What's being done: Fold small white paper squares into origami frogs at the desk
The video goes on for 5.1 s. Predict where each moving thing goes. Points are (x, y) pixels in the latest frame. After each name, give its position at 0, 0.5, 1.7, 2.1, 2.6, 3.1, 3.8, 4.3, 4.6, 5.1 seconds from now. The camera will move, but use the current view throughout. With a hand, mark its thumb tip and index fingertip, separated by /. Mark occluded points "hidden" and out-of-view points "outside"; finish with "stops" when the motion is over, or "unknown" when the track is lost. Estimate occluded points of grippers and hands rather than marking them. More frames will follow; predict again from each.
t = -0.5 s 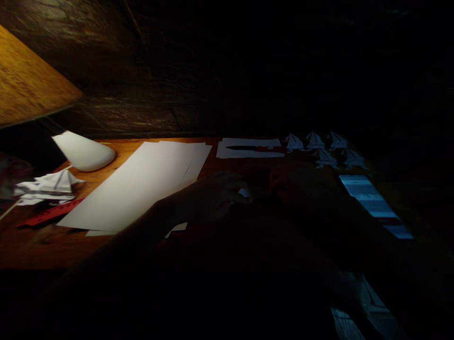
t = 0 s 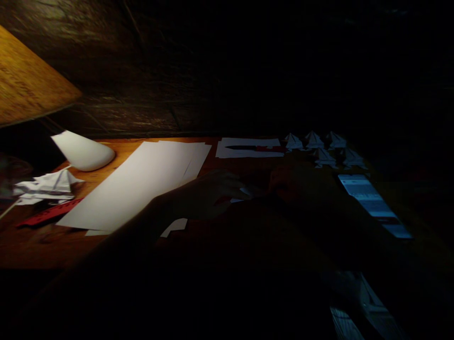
small white folded origami paper: (243, 194) (244, 194) (247, 173) (248, 172) (247, 175) (245, 182) (251, 177) (251, 171) stops
left hand: (230, 200)/(253, 199) (231, 198)/(234, 201) (242, 183)/(244, 177) (242, 180)/(240, 174) (240, 177)/(243, 171) (246, 186)/(247, 176) (246, 183)/(237, 186) (241, 174)/(234, 181) (230, 174)/(239, 172) (229, 172)/(229, 177)
right hand: (278, 190)/(267, 196) (280, 189)/(268, 195) (259, 182)/(258, 170) (255, 204)/(252, 160) (263, 181)/(255, 159) (260, 183)/(248, 178) (261, 173)/(258, 168) (265, 166)/(267, 170) (272, 171)/(268, 176) (265, 169)/(262, 170)

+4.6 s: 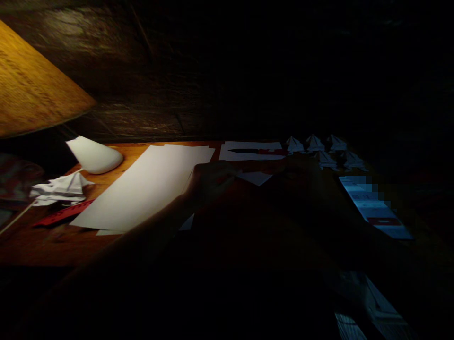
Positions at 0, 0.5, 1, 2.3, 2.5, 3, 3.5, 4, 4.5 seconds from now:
small white folded origami paper: (254, 176) (253, 175) (253, 175) (252, 174) (257, 172) (255, 172) (252, 176) (253, 191) (249, 181)
left hand: (233, 177)/(242, 175) (233, 174)/(232, 179) (231, 175)/(232, 177) (230, 175)/(233, 173) (239, 182)/(241, 178) (241, 187)/(241, 179) (247, 200)/(244, 166) (242, 193)/(259, 190) (243, 197)/(256, 186)
right hand: (274, 173)/(270, 178) (268, 172)/(264, 172) (271, 176)/(267, 166) (266, 178)/(258, 170) (269, 174)/(266, 173) (266, 179)/(261, 181) (265, 175)/(259, 165) (265, 184)/(258, 170) (263, 188)/(252, 188)

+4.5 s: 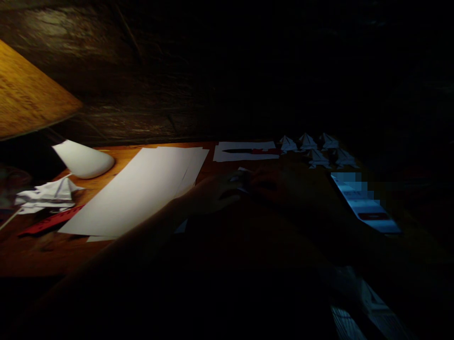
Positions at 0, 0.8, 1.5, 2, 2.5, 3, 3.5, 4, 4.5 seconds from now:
small white folded origami paper: (243, 181) (242, 183) (241, 185) (246, 190) stops
left hand: (237, 197)/(250, 186) (238, 197)/(247, 175) (237, 197)/(246, 181) (238, 199)/(251, 196) (238, 203)/(247, 202) stops
right hand: (257, 188)/(247, 189) (261, 197)/(252, 201) (259, 197)/(249, 202) (258, 181)/(252, 178) (254, 183)/(250, 180) (255, 184)/(249, 180) (256, 184)/(253, 180) (255, 183)/(252, 172) (255, 181)/(252, 168)

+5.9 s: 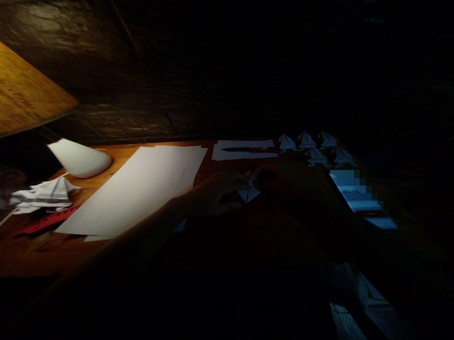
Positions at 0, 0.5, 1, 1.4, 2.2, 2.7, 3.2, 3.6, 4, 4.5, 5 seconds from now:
small white folded origami paper: (249, 190) (249, 192) (249, 193) (252, 197) stops
left hand: (238, 205)/(252, 191) (241, 203)/(251, 193) (241, 206)/(259, 192) (247, 214)/(261, 195) (247, 218)/(262, 201) (246, 216)/(259, 200) (245, 216)/(259, 199) (245, 217)/(258, 197) (245, 217)/(258, 196) (245, 216)/(257, 195) (244, 216)/(254, 199)

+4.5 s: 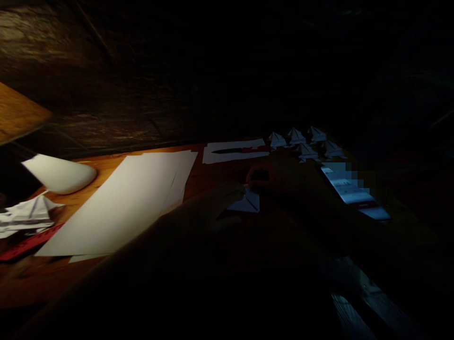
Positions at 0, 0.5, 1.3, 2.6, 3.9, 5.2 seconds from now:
left hand: (239, 219)/(250, 197) (239, 219)/(247, 201) (238, 220)/(249, 203) (236, 217)/(246, 200) (236, 201)/(245, 198) (239, 207)/(246, 199)

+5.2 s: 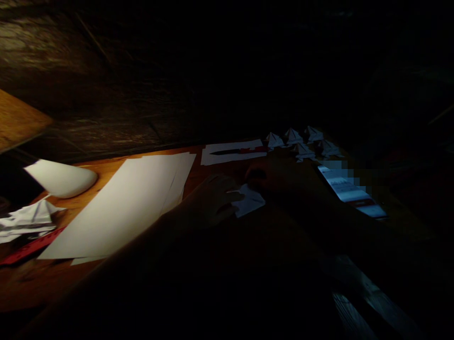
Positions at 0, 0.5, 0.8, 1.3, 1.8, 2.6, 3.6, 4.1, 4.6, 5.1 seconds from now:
left hand: (237, 208)/(244, 199) (236, 212)/(247, 200) (236, 212)/(246, 200) (236, 212)/(249, 200) (237, 212)/(251, 199) (234, 212)/(249, 201) (235, 213)/(253, 198) (236, 213)/(254, 197) (235, 213)/(251, 196) (234, 214)/(249, 196)
right hand: (252, 181)/(246, 181) (256, 183)/(246, 185) (258, 187)/(247, 186) (264, 193)/(249, 190) (257, 188)/(254, 191) (247, 183)/(251, 185) (245, 184)/(252, 185) (246, 183)/(252, 185) (250, 184)/(253, 184) (251, 186)/(253, 184)

